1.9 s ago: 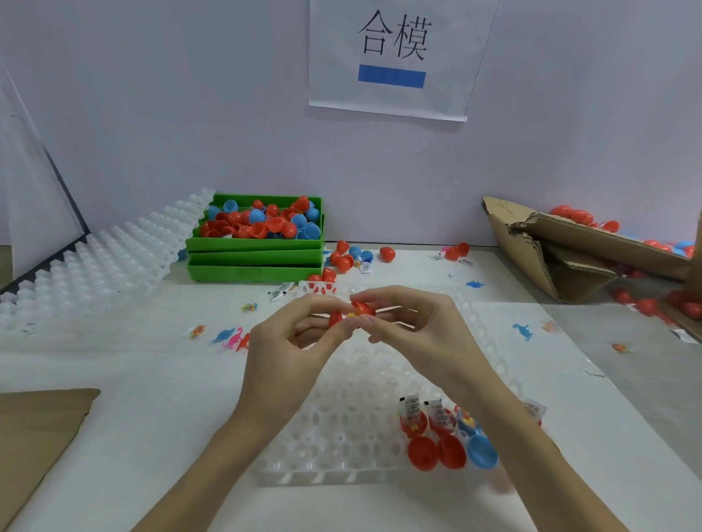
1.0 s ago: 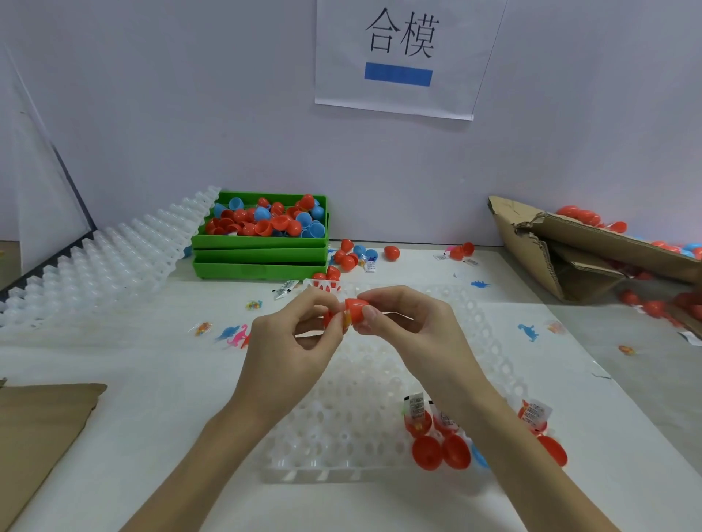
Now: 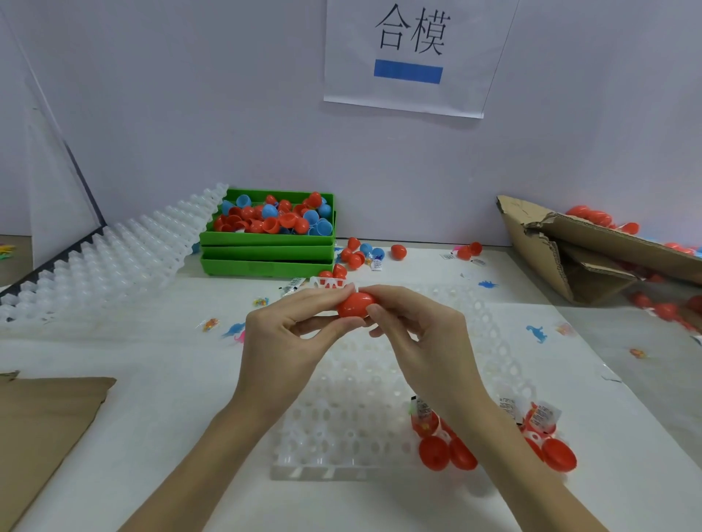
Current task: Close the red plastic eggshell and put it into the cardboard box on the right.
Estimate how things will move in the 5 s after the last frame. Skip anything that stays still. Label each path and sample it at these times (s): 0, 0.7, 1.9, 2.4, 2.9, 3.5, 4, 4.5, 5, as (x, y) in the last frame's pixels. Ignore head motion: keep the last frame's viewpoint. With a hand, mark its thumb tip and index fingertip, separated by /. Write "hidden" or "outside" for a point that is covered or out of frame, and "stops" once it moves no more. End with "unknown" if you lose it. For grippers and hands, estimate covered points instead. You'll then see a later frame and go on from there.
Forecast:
red plastic eggshell: (358, 307) (372, 317) (362, 312) (375, 304) (364, 309) (359, 314) (359, 311) (523, 189) hidden
left hand: (356, 322)/(347, 282) (367, 335)/(360, 300) (363, 310)/(381, 300) (348, 297)/(376, 282) (349, 303)/(371, 311) (350, 301)/(362, 316) (347, 296)/(360, 309) (310, 288)/(344, 322) (326, 295)/(350, 333)
right hand: (375, 309)/(367, 287) (355, 319)/(357, 321) (365, 317)/(340, 289) (359, 316)/(377, 268) (352, 324)/(364, 288) (345, 330)/(358, 293) (345, 326)/(352, 302) (516, 184)/(504, 189) (423, 325)/(416, 327)

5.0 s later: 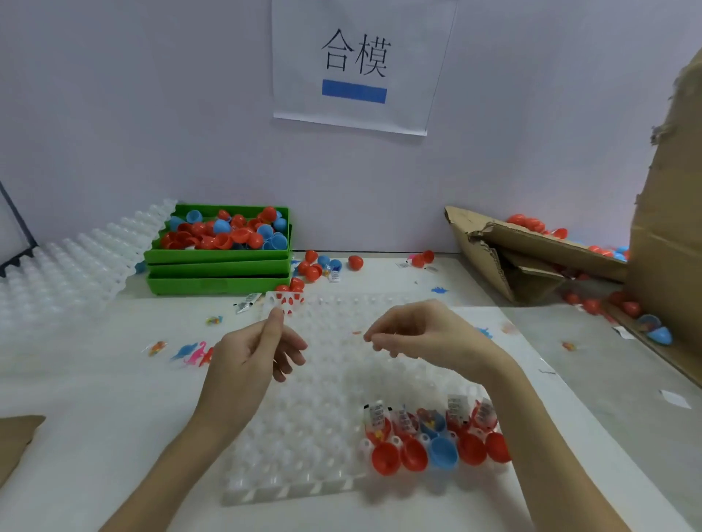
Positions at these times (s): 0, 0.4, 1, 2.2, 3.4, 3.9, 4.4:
red plastic eggshell: (382, 445) (382, 448) (345, 378) (316, 347) (308, 325) stops
left hand: (276, 312)/(303, 348) (279, 312)/(304, 349) (342, 362)/(334, 351) (326, 346)/(324, 329) (314, 340)/(307, 306) (312, 343)/(302, 295) (313, 341)/(304, 296)
right hand: (374, 335)/(368, 338) (363, 412)/(363, 402) (350, 351)/(360, 356) (335, 330)/(335, 328) (326, 324)/(322, 309) (323, 322)/(317, 303) (328, 323)/(317, 304)

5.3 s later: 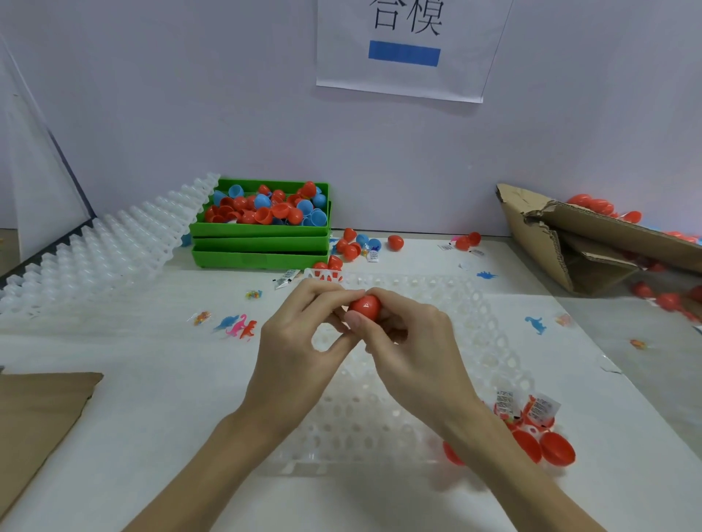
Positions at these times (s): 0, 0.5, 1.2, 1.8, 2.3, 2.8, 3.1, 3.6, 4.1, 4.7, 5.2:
red plastic eggshell: (364, 308) (355, 307) (366, 295) (363, 306) (495, 174) hidden hidden hidden hidden hidden hidden
red plastic eggshell: (451, 451) (451, 451) (451, 451) (451, 451) (451, 451) (451, 451) (451, 451) (457, 418) (382, 331) (367, 313) (359, 312)
left hand: (360, 324)/(357, 290) (365, 311)/(362, 293) (342, 294)/(364, 267) (349, 296)/(360, 313) (298, 273)/(323, 303) (305, 277)/(325, 312) (309, 280)/(328, 316) (320, 284)/(336, 322) (386, 350)/(374, 321) (369, 324)/(364, 290) (359, 318)/(359, 304)
right hand: (353, 314)/(349, 320) (366, 298)/(322, 303) (354, 299)/(349, 278) (349, 321)/(360, 293) (501, 165)/(470, 177) (420, 331)/(416, 334) (435, 387)/(430, 383) (441, 381)/(446, 385) (391, 310)/(395, 326) (375, 307)/(371, 296) (372, 302)/(364, 293)

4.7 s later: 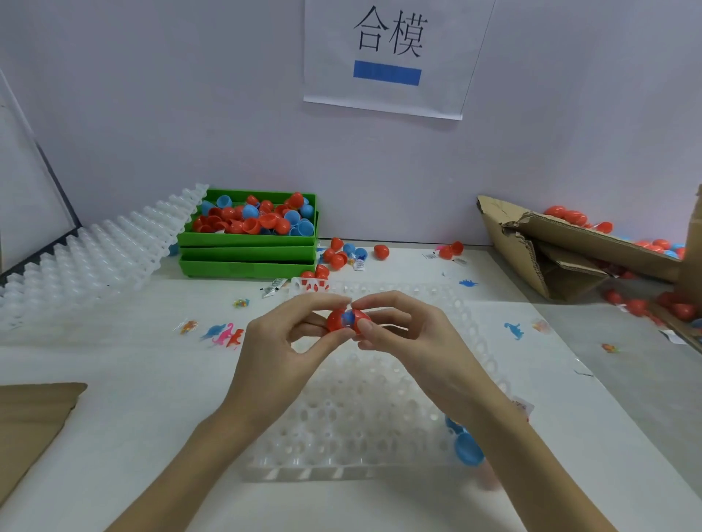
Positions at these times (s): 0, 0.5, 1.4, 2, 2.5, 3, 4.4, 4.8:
red plastic eggshell: (348, 320) (339, 319) (343, 315) (339, 319) (349, 329) (341, 307) stops
left hand: (352, 331)/(347, 299) (342, 325)/(342, 312) (342, 331)/(339, 291) (340, 336)/(338, 303) (346, 343)/(346, 313) (352, 325)/(333, 297) (327, 296)/(365, 311) (324, 295)/(365, 317)
right hand: (357, 314)/(354, 304) (355, 310)/(347, 301) (354, 312)/(346, 302) (324, 339)/(330, 318) (341, 334)/(334, 335) (357, 320)/(344, 275) (335, 333)/(345, 284) (340, 325)/(349, 289)

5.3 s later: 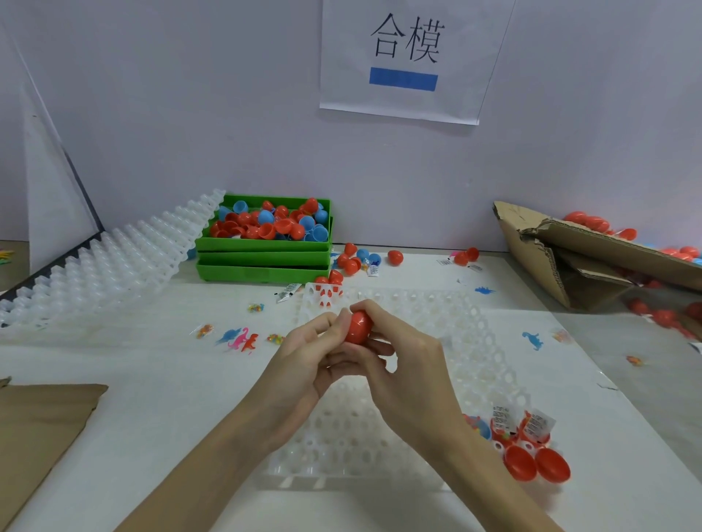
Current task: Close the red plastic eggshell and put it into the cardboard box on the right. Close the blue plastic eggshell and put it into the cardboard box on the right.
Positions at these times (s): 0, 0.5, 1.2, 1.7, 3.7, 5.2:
red plastic eggshell: (358, 327) (356, 327) (356, 328) (413, 249) hidden hidden
blue plastic eggshell: (483, 430) (483, 430) (483, 430) (483, 430) hidden (328, 319)
left hand: (347, 307)/(374, 325) (344, 308)/(372, 325) (350, 319)/(357, 336) (303, 283)/(339, 302) unknown
right hand: (349, 342)/(346, 317) (349, 339)/(347, 314) (346, 339)/(348, 330) (408, 247)/(398, 257) unknown

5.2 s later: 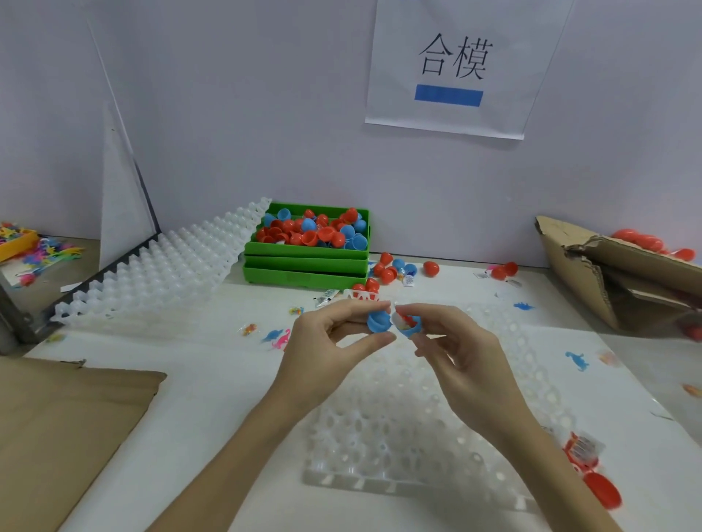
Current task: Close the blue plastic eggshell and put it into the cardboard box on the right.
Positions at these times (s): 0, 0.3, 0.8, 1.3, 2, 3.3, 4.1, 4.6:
blue plastic eggshell: (394, 322) (400, 334) (400, 329) (398, 330) (404, 330) (405, 330) (418, 338) (413, 337)
left hand: (388, 336)/(386, 299) (396, 344)/(394, 302) (401, 343)/(392, 313) (398, 339)/(390, 317) (400, 343)/(393, 302) (400, 345)/(391, 307) (406, 354)/(406, 319) (416, 349)/(417, 314)
right hand: (418, 336)/(401, 309) (412, 348)/(395, 319) (412, 338)/(406, 317) (407, 336)/(406, 317) (409, 334)/(406, 316) (410, 335)/(401, 316) (401, 343)/(394, 344) (414, 344)/(379, 323)

